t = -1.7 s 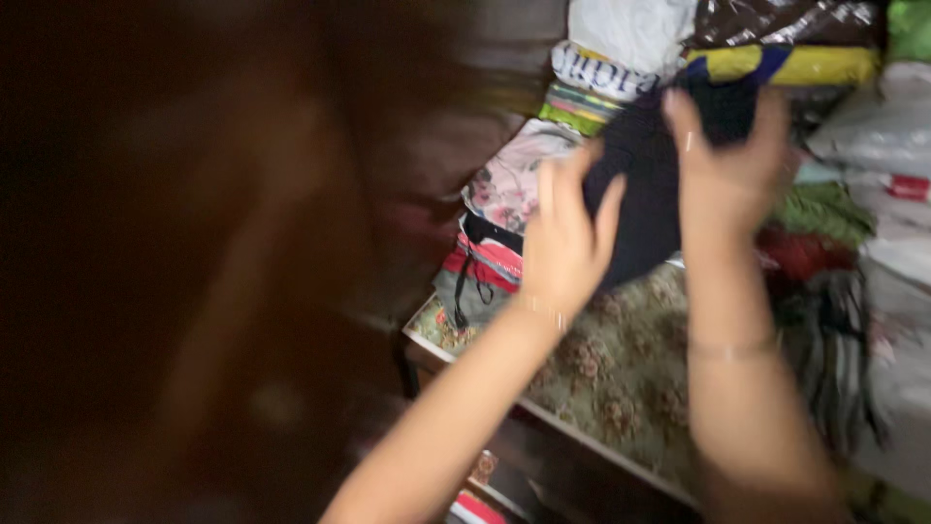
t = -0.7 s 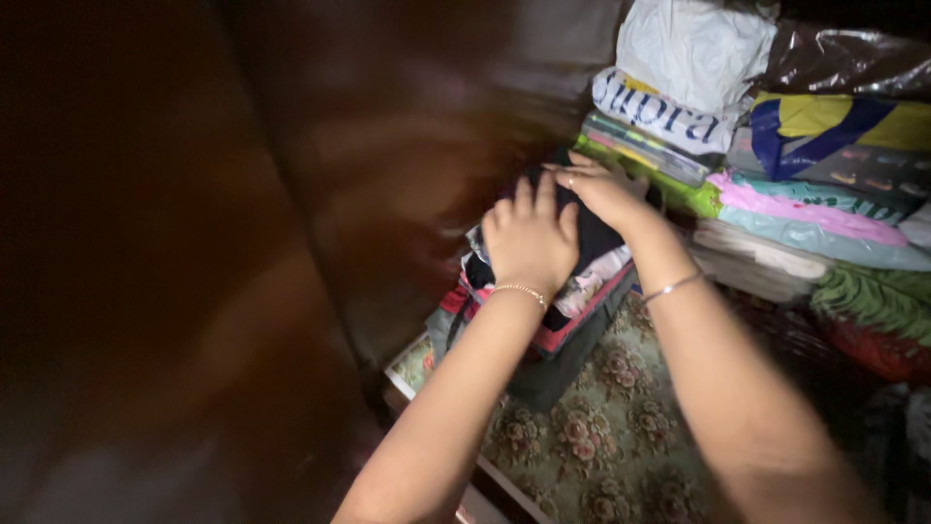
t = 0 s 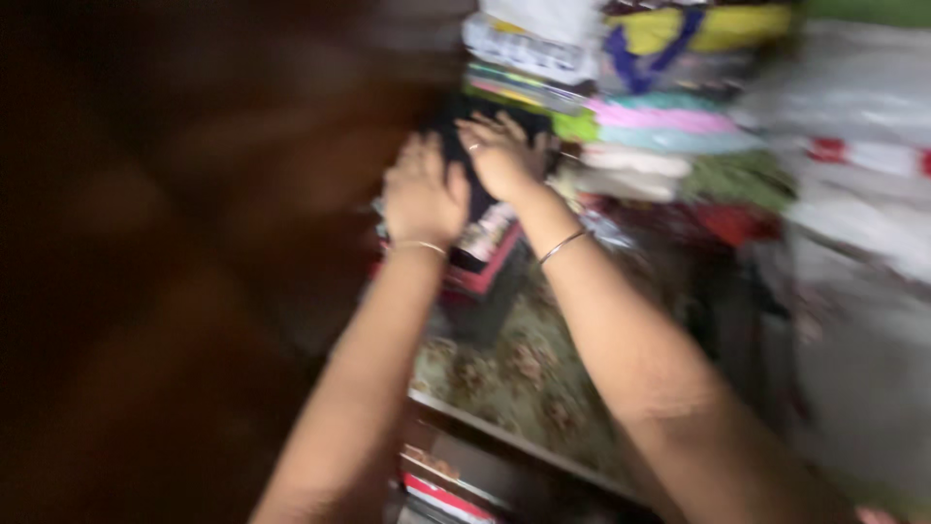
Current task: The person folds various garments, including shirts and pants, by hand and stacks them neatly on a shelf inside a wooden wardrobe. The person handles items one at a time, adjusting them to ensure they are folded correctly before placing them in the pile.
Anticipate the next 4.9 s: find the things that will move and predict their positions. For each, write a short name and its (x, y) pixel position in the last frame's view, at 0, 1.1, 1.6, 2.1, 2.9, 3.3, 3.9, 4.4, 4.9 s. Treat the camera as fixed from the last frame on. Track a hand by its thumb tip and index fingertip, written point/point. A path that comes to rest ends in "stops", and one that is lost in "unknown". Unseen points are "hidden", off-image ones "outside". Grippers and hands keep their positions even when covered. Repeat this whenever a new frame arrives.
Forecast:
pale grey and lime green folded clothes: hidden (906, 465) (575, 419) (578, 511) stops
heather grey printed T-shirt: hidden (840, 502) (840, 502) (840, 390) (832, 387) (867, 421) (615, 378) (590, 453) (590, 453)
olive green printed T-shirt bundle: hidden hidden hidden hidden hidden outside outside (837, 467) outside
left hand: (457, 168)/(429, 135) (614, 386)/(619, 373) (554, 377)/(543, 346) (633, 374)/(640, 352) (701, 379)/(705, 374) (673, 333)/(693, 338) (553, 333)/(540, 311) (646, 365)/(644, 336) (679, 384)/(685, 368)
right hand: (463, 144)/(460, 127) (912, 316)/outside (607, 353)/(638, 324) (872, 371)/(898, 393) (865, 364)/outside (896, 353)/outside (651, 350)/(668, 337) (819, 392)/(880, 394) outside

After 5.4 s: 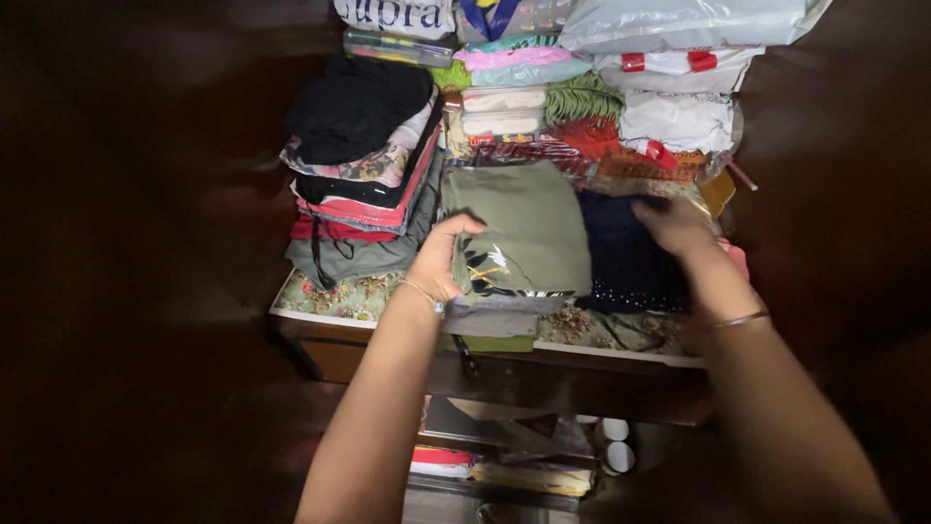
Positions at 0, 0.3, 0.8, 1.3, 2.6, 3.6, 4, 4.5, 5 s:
navy sequined garment: (633, 255) (636, 253) (694, 225) (608, 210) stops
green and white striped shirt: (563, 232) (563, 232) (563, 232) (612, 247) (474, 68) (348, 62) (360, 50) (353, 59) (336, 24)
left hand: (481, 224)/(497, 220) (484, 223)/(496, 222) (465, 220)/(484, 220) (458, 226)/(473, 224) (484, 129)/(482, 109) (299, 69)/(316, 74) (304, 60)/(279, 35) (335, 47)/(310, 44) (288, 39)/(280, 18)
right hand: (635, 210)/(655, 196) (648, 243)/(690, 239) (723, 208)/(732, 187) (616, 241)/(635, 228) (538, 59)/outside (396, 43)/(403, 31) (405, 35)/(405, 21) (348, 41)/(343, 30) (375, 44)/(357, 24)

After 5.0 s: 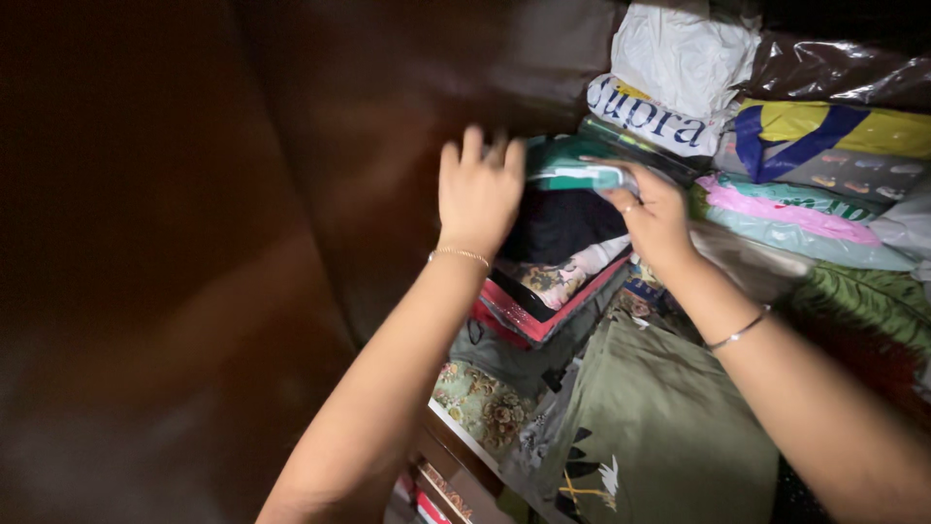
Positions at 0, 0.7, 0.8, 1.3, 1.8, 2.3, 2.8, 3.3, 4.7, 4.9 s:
olive green printed T-shirt bundle: (676, 429) (676, 429) (676, 429) (676, 429) (669, 439) (674, 430) (656, 422) (679, 423) (588, 179) (613, 194)
green and white striped shirt: (567, 163) (562, 214) (564, 210) (542, 266) stops
left hand: (509, 165)/(512, 143) (554, 169)/(544, 169) (561, 181)/(551, 156) (507, 297)/(521, 277) (566, 434)/(582, 434) (561, 438)/(575, 416) (557, 444)/(571, 420) (554, 441)/(569, 415) (539, 180)/(495, 185) (612, 157)/(584, 104)
right hand: (601, 190)/(591, 164) (573, 171)/(564, 161) (570, 163)/(562, 156) (717, 337)/(729, 326) (740, 446)/(783, 439) (723, 430)/(762, 440) (708, 422)/(738, 390) (730, 413)/(724, 410) (659, 160)/(638, 153) (651, 158)/(647, 170)

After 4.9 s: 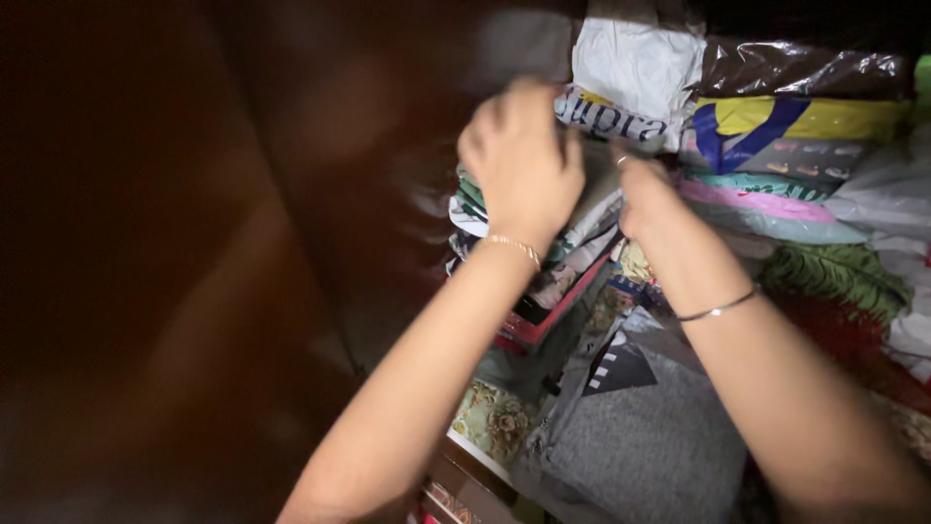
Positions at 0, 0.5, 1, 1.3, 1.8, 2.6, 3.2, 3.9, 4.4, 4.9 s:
heather grey printed T-shirt: (647, 422) (647, 422) (647, 422) (647, 422) (647, 422) (647, 422) (647, 422) (624, 450) outside (771, 519)
olive green printed T-shirt bundle: (585, 182) (569, 157) (559, 172) (550, 175) (522, 195) stops
left hand: (577, 141)/(547, 94) (579, 236)/(594, 152) (566, 167)/(546, 130) (541, 168)/(523, 132) (507, 232)/(475, 183) (535, 351)/(476, 291) (532, 353)/(473, 294) (531, 380)/(535, 371) (683, 486)/(681, 440) (659, 469)/(669, 440)
right hand: (617, 146)/(616, 159) (626, 167)/(577, 164) (585, 125)/(599, 119) (547, 140)/(549, 127) (649, 199)/(633, 202) (630, 199)/(616, 187) (611, 209)/(592, 194) (582, 405)/(581, 374) (713, 467)/(700, 437) (843, 505)/outside

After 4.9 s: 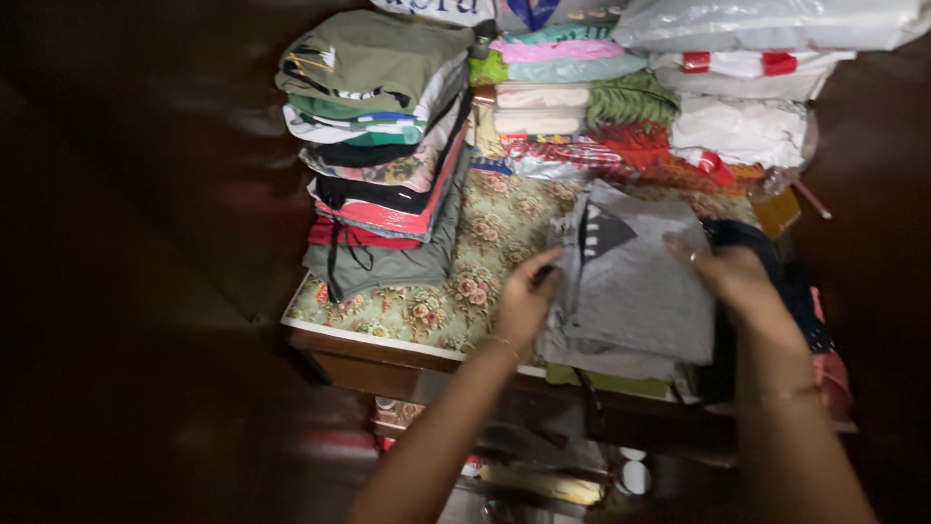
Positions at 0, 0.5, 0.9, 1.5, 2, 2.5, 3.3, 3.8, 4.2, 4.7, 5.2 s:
pale grey and lime green folded clothes: (618, 371) (618, 371) (618, 371) (618, 371) (618, 371) (618, 371) (618, 371) (618, 371) (618, 371) (618, 371) (592, 373)
heather grey printed T-shirt: (640, 284) (647, 249) (523, 102) (366, 53) (341, 59) (360, 58) stops
plain grey folded garment: hidden (600, 282) (600, 282) (600, 282) (600, 282) (630, 279) (641, 243) (646, 252) (625, 289) (618, 290) (584, 273)
left hand: (559, 277)/(560, 253) (554, 269)/(563, 259) (491, 266)/(497, 256) (434, 263)/(415, 225) (436, 262)/(416, 224) (467, 281)/(475, 261) (555, 309)/(560, 282) (553, 305)/(553, 293) (557, 296)/(549, 288) (561, 300)/(542, 269) (532, 297)/(525, 265)
right hand: (677, 248)/(697, 259) (684, 190)/(677, 186) (577, 20)/outside (410, 7)/outside (363, 39)/(358, 28) (671, 234)/(665, 203) (671, 220)/(668, 207) (696, 208)/(693, 203) (659, 266)/(685, 262) (641, 277)/(657, 295) (623, 243)/(604, 247)

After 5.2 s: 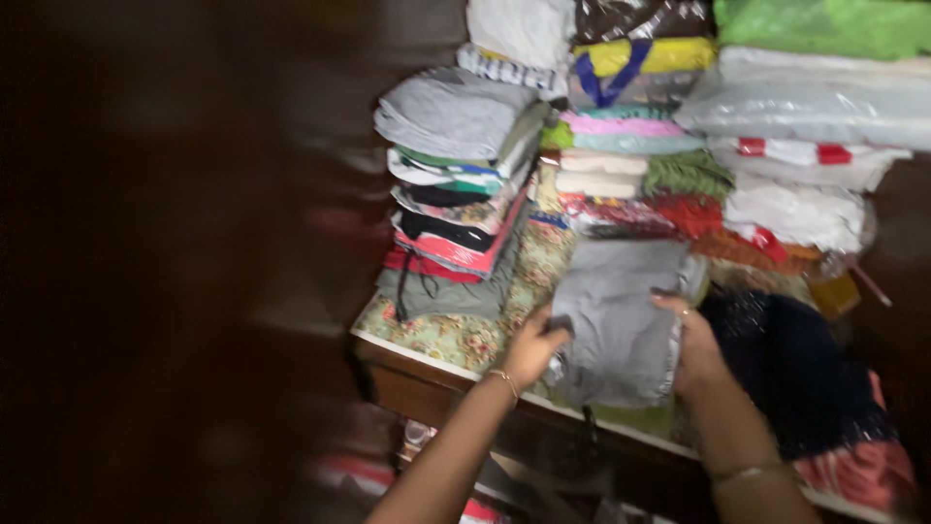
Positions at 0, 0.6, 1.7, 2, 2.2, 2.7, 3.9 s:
pale grey and lime green folded clothes: (618, 408) (609, 150) (468, 115) (537, 116) (579, 186) (554, 237) (466, 139)
plain grey folded garment: (618, 317) (617, 64) (470, 63) (559, 61) (626, 129) (628, 220) (481, 86)
left hand: (568, 335)/(564, 307) (523, 81)/(526, 82) (411, 74)/(385, 62) (443, 81)/(425, 65) (511, 152)/(514, 140) (565, 269)/(554, 226) (428, 64)/(421, 51)
right hand: (658, 297)/(640, 300) (702, 54)/(675, 33) (516, 41)/(492, 42) (617, 47)/(590, 25) (666, 115)/(640, 92) (682, 227)/(653, 202) (538, 37)/(514, 42)

